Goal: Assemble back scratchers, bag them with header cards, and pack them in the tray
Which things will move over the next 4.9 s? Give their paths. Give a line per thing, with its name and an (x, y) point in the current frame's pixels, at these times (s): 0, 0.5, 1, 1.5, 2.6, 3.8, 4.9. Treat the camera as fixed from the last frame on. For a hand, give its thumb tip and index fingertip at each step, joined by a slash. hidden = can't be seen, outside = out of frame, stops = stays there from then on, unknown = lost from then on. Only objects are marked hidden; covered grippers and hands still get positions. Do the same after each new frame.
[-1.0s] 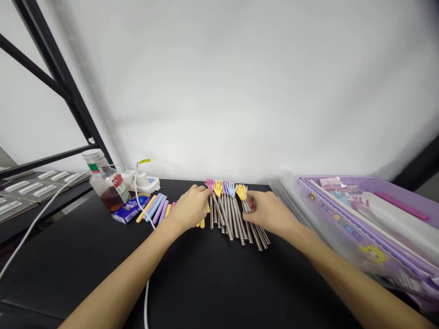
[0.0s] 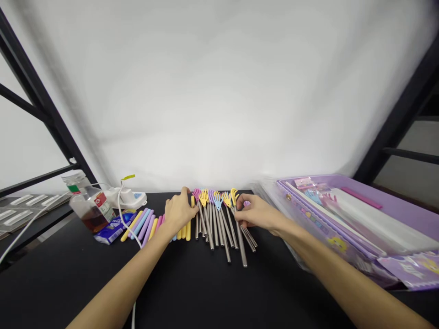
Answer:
yellow handle grip: (193, 202) (190, 196) (219, 199) (215, 207) (211, 206) (205, 204) (278, 218)
telescopic metal rod with yellow claw: (239, 222) (238, 220) (246, 200) (261, 187) (258, 187) (243, 199) (283, 171)
left hand: (193, 205)/(189, 194) (193, 197)/(188, 190) (222, 208)/(220, 194) (222, 207)/(226, 202) (214, 208)/(218, 200) (210, 207)/(211, 205) (218, 209)/(226, 203)
right hand: (236, 219)/(238, 210) (236, 219)/(238, 209) (246, 192)/(246, 185) (271, 169)/(266, 181) (265, 174)/(261, 184) (251, 199)/(257, 209) (280, 150)/(278, 155)

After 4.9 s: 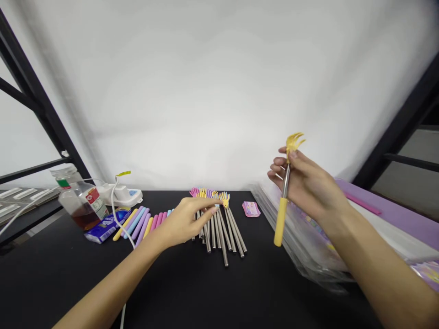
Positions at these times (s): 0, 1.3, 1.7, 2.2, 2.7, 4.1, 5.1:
yellow handle grip: (281, 222) (269, 220) (280, 218) (265, 224) hidden (229, 204) (223, 206)
telescopic metal rod with yellow claw: (288, 173) (279, 185) (294, 184) (274, 190) (244, 197) (252, 182) (259, 192)
left hand: (217, 210)/(226, 204) (222, 217)/(231, 208) (220, 218)/(228, 209) (220, 220)/(229, 211) (222, 220)/(231, 211) (226, 213)/(225, 218) (217, 211)/(218, 206)
right hand: (286, 150)/(283, 155) (265, 160)/(277, 181) (280, 151)/(299, 168) (277, 147)/(286, 183) (230, 185)/(254, 201) (278, 251)/(268, 236) (254, 190)/(250, 195)

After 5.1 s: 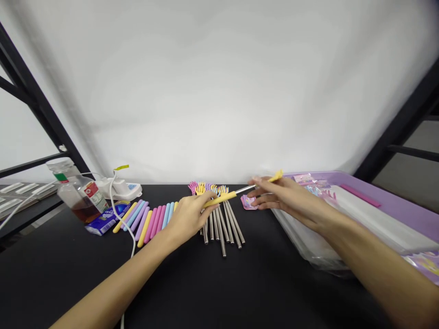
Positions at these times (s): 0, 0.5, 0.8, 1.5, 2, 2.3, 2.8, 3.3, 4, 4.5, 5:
yellow handle grip: (221, 199) (191, 195) (172, 192) (139, 175) hidden hidden hidden (145, 177) (158, 193) hidden hidden
telescopic metal rod with yellow claw: (257, 185) (241, 195) (250, 179) (254, 174) (257, 177) (247, 185) (250, 181) (264, 174) (247, 183) (239, 184) (259, 164)
left hand: (215, 204)/(216, 199) (220, 202)/(221, 197) (199, 187)/(201, 186) (167, 174)/(170, 173) (194, 184)/(198, 179) (218, 196)/(211, 196) (207, 190)/(212, 184) (186, 179)/(186, 180) (208, 186)/(211, 184) (215, 191)/(213, 187) (174, 169)/(177, 167)
right hand: (252, 183)/(248, 188) (236, 189)/(235, 194) (280, 163)/(281, 170) (340, 168)/(324, 172) (302, 165)/(301, 171) (258, 172)/(258, 178) (269, 167)/(266, 175) (340, 165)/(328, 170) (263, 169)/(259, 176) (244, 176)/(244, 186) (344, 156)/(339, 163)

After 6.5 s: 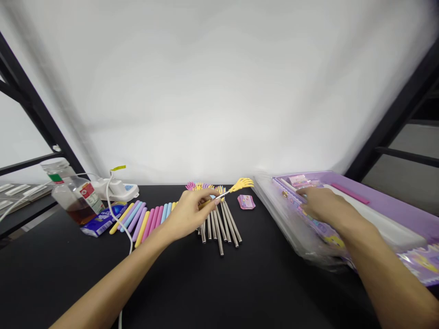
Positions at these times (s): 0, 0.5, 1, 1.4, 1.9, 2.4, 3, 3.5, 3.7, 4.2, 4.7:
yellow handle grip: (202, 206) (203, 207) (204, 208) (205, 209) (204, 212) (195, 207) (201, 207) (201, 208) (203, 209) (214, 227) (214, 223)
telescopic metal rod with yellow claw: (231, 190) (232, 193) (227, 195) (227, 199) (227, 200) (220, 195) (223, 197) (224, 198) (225, 200) (216, 177) (216, 179)
clear plastic bag: hidden hidden hidden hidden hidden hidden hidden (277, 217) (275, 209) (258, 203) (214, 202)
pink header card: (246, 202) (246, 202) (246, 202) (246, 202) (247, 200) (260, 178) (251, 190) (247, 202) stops
left hand: (220, 200)/(222, 200) (218, 202)/(220, 203) (214, 205)/(217, 202) (215, 207)/(218, 205) (216, 208)/(218, 206) (207, 203)/(211, 197) (208, 205)/(214, 199) (210, 206)/(215, 201) (211, 206)/(216, 200) (222, 193)/(223, 197) (218, 192)/(221, 193)
right hand: (306, 207)/(296, 194) (286, 198)/(287, 191) (240, 207)/(241, 192) (244, 208)/(240, 193) (243, 206)/(238, 191) (251, 181)/(249, 167) (248, 189)/(245, 188) (271, 192)/(267, 187) (277, 196)/(272, 191) (248, 190)/(247, 191) (216, 208)/(217, 211)

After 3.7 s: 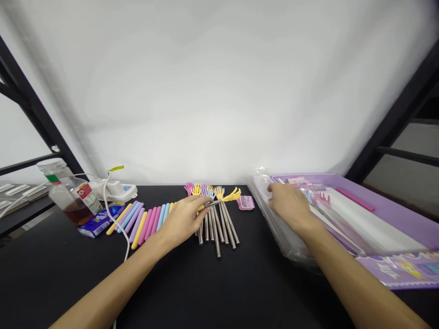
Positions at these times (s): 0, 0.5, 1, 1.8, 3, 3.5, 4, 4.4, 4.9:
yellow handle grip: (200, 209) (210, 228) (211, 224) (254, 192) (228, 201) (219, 202) (204, 201) (205, 205) (213, 213)
telescopic metal rod with yellow claw: (223, 200) (213, 177) (214, 180) (222, 179) (201, 192) (180, 186) (177, 173) (179, 179) (188, 175)
clear plastic bag: (274, 210) (256, 204) (211, 203) (196, 210) (193, 194) (189, 188) (192, 189) (191, 189) (200, 192)
left hand: (209, 207)/(214, 201) (219, 194)/(220, 198) (215, 193)/(218, 193) (198, 188)/(176, 164) (204, 188)/(198, 177) (200, 189)/(194, 173) (211, 198)/(198, 173) (211, 200)/(202, 186) (220, 222)/(215, 190)
right hand: (277, 196)/(271, 192) (246, 191)/(245, 191) (213, 209)/(214, 212) (248, 186)/(251, 202) (227, 199)/(230, 202) (231, 215)/(235, 209) (220, 223)/(225, 213) (222, 215)/(226, 216) (217, 219)/(222, 216)

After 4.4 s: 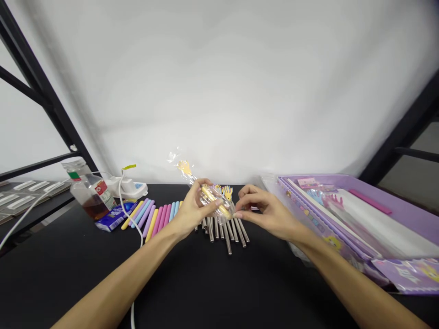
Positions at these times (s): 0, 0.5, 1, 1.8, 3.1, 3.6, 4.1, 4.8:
yellow handle grip: (217, 203) (224, 211) (231, 233) (242, 301) (241, 295) (242, 297) (243, 299) (244, 301)
telescopic metal rod with yellow claw: (191, 177) (200, 174) (205, 193) (236, 238) (234, 236) (234, 239) (234, 241) (236, 244)
clear plastic bag: (203, 187) (212, 190) (218, 212) (241, 263) (240, 262) (240, 263) stops
pink header card: (254, 202) (254, 202) (254, 202) (254, 202) (254, 202) (255, 201) (259, 190) (245, 183)
left hand: (223, 198)/(213, 185) (232, 220)/(226, 189) (206, 184)/(200, 171) (243, 230)/(235, 179) (235, 209)/(231, 184) unknown
right hand: (234, 213)/(237, 214) (229, 217)/(233, 215) (240, 242)/(246, 239) (239, 193)/(238, 185) (257, 208)/(248, 191) (261, 208)/(247, 191) (258, 195)/(249, 183) (248, 185)/(243, 179)

